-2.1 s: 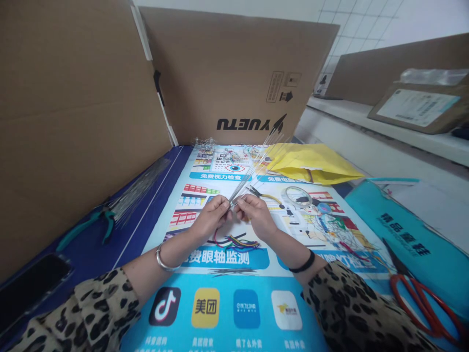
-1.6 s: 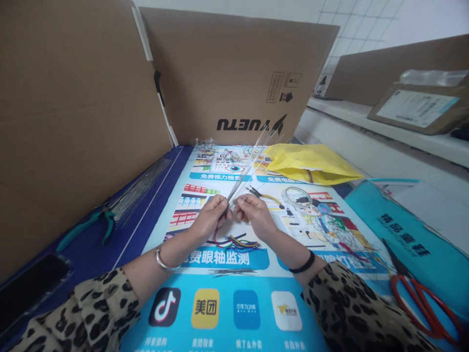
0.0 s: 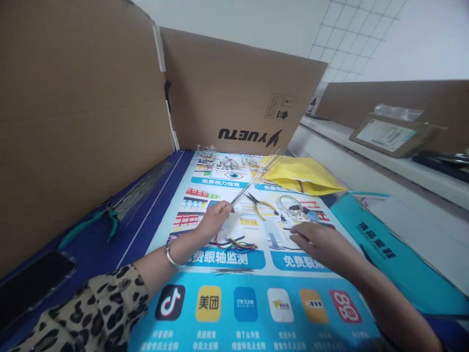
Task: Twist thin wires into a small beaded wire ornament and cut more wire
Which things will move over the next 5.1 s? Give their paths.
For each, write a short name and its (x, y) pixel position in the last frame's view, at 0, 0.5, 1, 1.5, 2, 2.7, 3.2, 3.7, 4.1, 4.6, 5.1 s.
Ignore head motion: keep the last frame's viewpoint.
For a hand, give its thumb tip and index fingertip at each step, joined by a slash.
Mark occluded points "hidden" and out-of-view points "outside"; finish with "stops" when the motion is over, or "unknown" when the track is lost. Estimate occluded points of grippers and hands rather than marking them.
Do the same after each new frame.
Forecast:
bundle of long thin silver wires: (253, 182) (245, 184) (246, 182) (240, 185) (249, 180) (252, 179) (247, 179) (246, 179) (245, 183) (243, 186) (234, 186)
red-handled scissors: (378, 278) (378, 278) (402, 282) (386, 276) (378, 266) (365, 248) (266, 210) (235, 193) (227, 189) (225, 194) (219, 190)
left hand: (232, 207)/(233, 213) (230, 209)/(232, 213) (233, 207)/(233, 212) (232, 208)/(232, 212) (231, 206)/(233, 212) (231, 205)/(233, 212) (229, 205)/(231, 211) (226, 208)/(228, 215) (227, 210)/(228, 217) (226, 211)/(224, 222) (222, 212)/(222, 219)

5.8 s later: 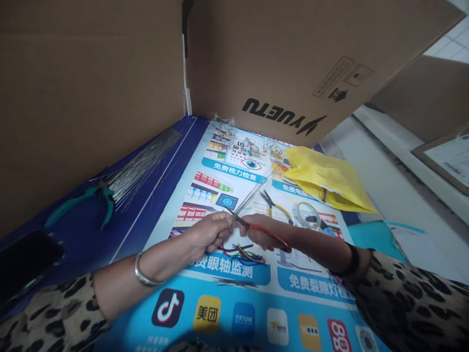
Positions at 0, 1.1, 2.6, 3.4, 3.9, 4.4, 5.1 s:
bundle of long thin silver wires: (255, 192) (249, 194) (244, 197) (239, 197) (236, 196) stops
left hand: (236, 220)/(237, 228) (234, 218)/(230, 227) (235, 222)/(228, 228) (234, 224)/(228, 231) stops

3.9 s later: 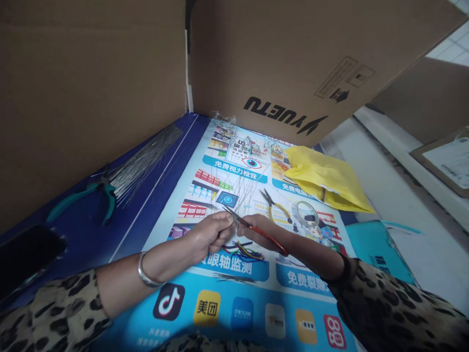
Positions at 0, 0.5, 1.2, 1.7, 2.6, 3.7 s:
red-handled scissors: (254, 229) (255, 230) (255, 231) (263, 227) (308, 274) (320, 269)
left hand: (235, 219)/(229, 227) (237, 219)/(231, 227) (237, 220)/(230, 229) (237, 216)/(232, 228) (210, 239)/(214, 239) (217, 239)/(214, 236)
right hand: (243, 231)/(242, 238) (242, 233)/(246, 237) (240, 233)/(245, 239) (248, 231)/(252, 233) (310, 258)/(305, 255) (264, 189)/(263, 191)

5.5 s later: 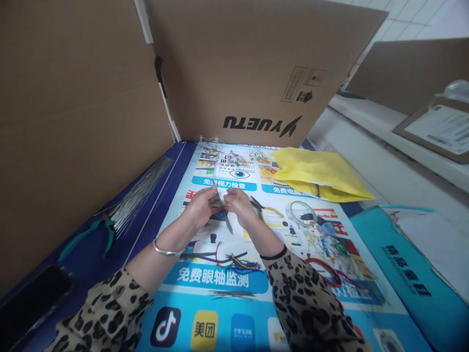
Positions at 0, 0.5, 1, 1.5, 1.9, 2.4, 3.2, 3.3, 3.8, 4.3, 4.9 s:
bundle of long thin silver wires: (224, 209) (224, 209) (226, 210) (236, 214) (237, 215) (235, 213) (235, 217) stops

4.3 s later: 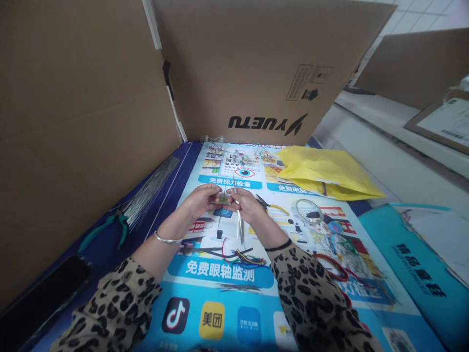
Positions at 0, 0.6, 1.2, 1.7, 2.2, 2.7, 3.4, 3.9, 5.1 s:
bundle of long thin silver wires: (239, 213) (238, 214) (239, 215) (252, 204) (257, 204) (250, 200) (255, 185) (250, 183) (241, 181)
left hand: (222, 190)/(221, 191) (223, 189)/(222, 191) (224, 194)/(221, 195) (220, 208)/(224, 208) (216, 206)/(218, 205) (222, 199)/(223, 201) (239, 205)/(241, 204) (232, 211)/(235, 214) (204, 248)/(204, 253)
right hand: (228, 193)/(229, 192) (227, 196)/(227, 195) (228, 196)/(229, 194) (244, 187)/(243, 187) (254, 202)/(252, 206) (240, 190)/(237, 194) (251, 177)/(245, 195) (242, 185)/(236, 193) (231, 192)/(232, 201)

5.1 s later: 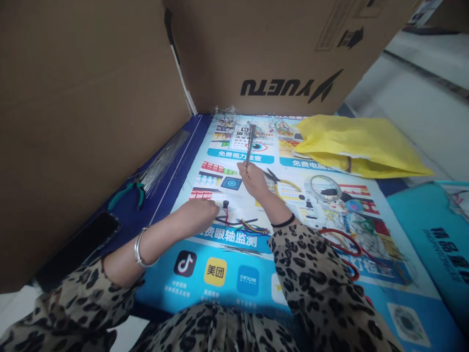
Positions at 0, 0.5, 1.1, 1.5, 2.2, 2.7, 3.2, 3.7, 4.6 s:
bundle of long thin silver wires: (249, 153) (245, 150) (251, 149) (248, 150) (246, 148) (246, 154) (245, 152) (230, 143) (230, 147)
red-handled scissors: (331, 243) (331, 243) (331, 243) (331, 243) (331, 243) (331, 243) (331, 243) (331, 243) (320, 244)
left hand: (210, 215)/(211, 219) (207, 217)/(209, 215) (234, 201)/(237, 201) (235, 201)/(242, 204) (236, 153)/(237, 154) (238, 166)/(237, 168) (242, 166)/(249, 162) (230, 159)/(236, 167) (234, 169)/(245, 165)
right hand: (238, 163)/(239, 173) (237, 164)/(237, 173) (241, 162)/(240, 172) (238, 163)/(239, 174) (236, 168)/(234, 171) (235, 171)/(229, 170) (238, 174)/(234, 172) (255, 172)/(254, 169) (326, 247)/(318, 236)

